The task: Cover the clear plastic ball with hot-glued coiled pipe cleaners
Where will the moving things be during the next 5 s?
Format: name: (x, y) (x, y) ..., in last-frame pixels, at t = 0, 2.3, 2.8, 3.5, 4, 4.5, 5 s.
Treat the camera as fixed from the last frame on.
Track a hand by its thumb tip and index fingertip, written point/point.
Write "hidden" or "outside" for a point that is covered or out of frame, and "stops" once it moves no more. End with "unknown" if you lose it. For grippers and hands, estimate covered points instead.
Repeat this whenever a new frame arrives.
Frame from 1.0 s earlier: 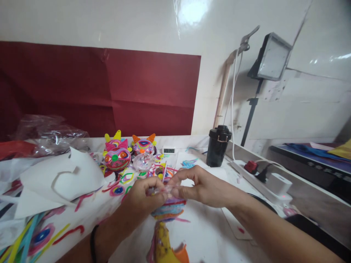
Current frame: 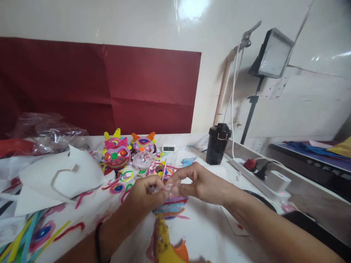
clear plastic ball with colorful pipe cleaner stripes: (169, 201) (130, 197) (142, 207) (144, 212) stops
yellow hot glue gun: (166, 247) (190, 186) (180, 184) (173, 189) (173, 189) (174, 189) (176, 189)
left hand: (170, 192)/(161, 197) (128, 194)/(129, 186) (139, 191)/(137, 200) (144, 193)/(142, 201) stops
right hand: (171, 192)/(165, 192) (203, 195)/(193, 174) (195, 190)/(187, 177) (188, 195)/(183, 185) (187, 198)/(187, 180) (187, 198)/(189, 179) (190, 198)/(187, 176)

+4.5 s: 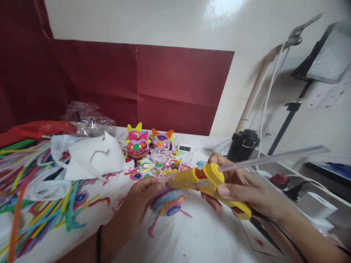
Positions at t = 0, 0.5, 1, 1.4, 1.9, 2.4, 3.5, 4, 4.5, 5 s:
yellow hot glue gun: (208, 180) (210, 181) (211, 181) (212, 182) (213, 182) (213, 181) (213, 182) (212, 184) (212, 184) (216, 181)
right hand: (218, 191)/(216, 176) (221, 193)/(214, 173) (222, 193)/(216, 174) (222, 196)/(215, 174) (224, 196)/(218, 172) (225, 196)/(215, 173) (225, 196)/(217, 172) (224, 197)/(218, 174) (224, 200)/(217, 174) (229, 192)/(216, 173)

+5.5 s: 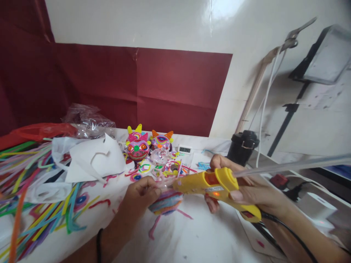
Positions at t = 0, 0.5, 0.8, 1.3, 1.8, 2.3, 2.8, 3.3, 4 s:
clear plastic ball with colorful pipe cleaner stripes: (166, 198) (166, 196) (167, 195) (158, 186) (161, 187) (167, 191) (171, 194) (173, 199) (172, 208)
yellow hot glue gun: (219, 186) (223, 183) (223, 184) (205, 228) outside stops
left hand: (160, 188)/(154, 195) (158, 191)/(152, 198) (159, 193)/(154, 198) (151, 179)/(146, 187) (154, 182)/(151, 189) (161, 191)/(155, 196) (164, 200)/(160, 207) (166, 204)/(161, 211) (168, 197)/(166, 208)
right hand: (234, 198)/(221, 174) (239, 193)/(219, 171) (237, 198)/(216, 173) (224, 241)/(213, 218) outside (184, 204)/(180, 195) (181, 199)/(175, 192) (187, 203)/(181, 198) (186, 204)/(184, 193)

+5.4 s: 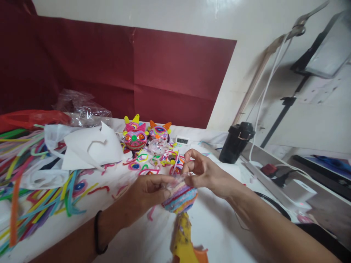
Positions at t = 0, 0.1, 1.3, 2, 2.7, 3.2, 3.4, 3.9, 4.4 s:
clear plastic ball with colorful pipe cleaner stripes: (179, 194) (178, 195) (181, 191) (176, 190) (138, 152) (148, 155) (150, 158) (155, 166) (161, 168)
long pink pipe cleaner: (151, 213) (151, 213) (151, 213) (151, 213) (151, 213) (151, 213) (165, 194) (199, 150) (198, 147)
left hand: (172, 192)/(178, 183) (171, 190)/(178, 184) (174, 197)/(173, 202) (171, 200)/(167, 205) (132, 151)/(130, 150) (141, 155)/(139, 156) (144, 157)/(141, 158) (150, 161)/(147, 163) (155, 165)/(154, 168)
right hand: (188, 186)/(188, 163) (188, 185)/(188, 163) (180, 198)/(181, 183) (183, 192)/(175, 191) (188, 192)/(180, 195) (183, 194)/(176, 195) (190, 181)/(183, 182) (197, 161)/(199, 163) (197, 163)/(198, 157)

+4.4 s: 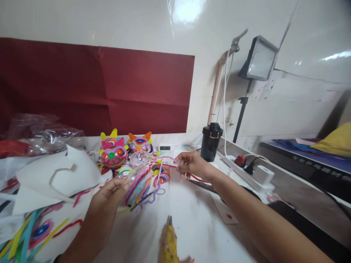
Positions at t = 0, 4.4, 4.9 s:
clear plastic ball with colorful pipe cleaner stripes: (138, 186) (106, 167) (112, 171)
long pink pipe cleaner: (167, 158) (259, 197) (259, 197)
left hand: (131, 184)/(131, 187) (99, 171)/(95, 169) (104, 173)/(103, 172)
right hand: (176, 172)/(176, 165) (153, 167)/(153, 161) (161, 160)/(160, 157)

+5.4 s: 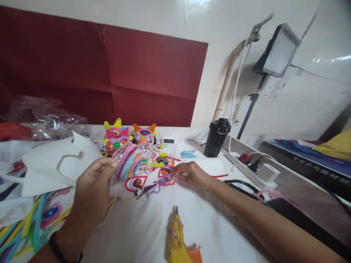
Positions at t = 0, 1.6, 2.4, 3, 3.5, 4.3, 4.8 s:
clear plastic ball with colorful pipe cleaner stripes: (127, 161) hidden (153, 189) (153, 205) stops
coiled light pink pipe cleaner: hidden (165, 161) (167, 163) (152, 176) (150, 175) (150, 169) (149, 179)
right hand: (177, 176)/(174, 179) (168, 157)/(168, 157) (172, 158)/(171, 158) (158, 177)/(158, 175) (162, 178)/(164, 179) (162, 169)/(164, 172) (158, 178)/(158, 186)

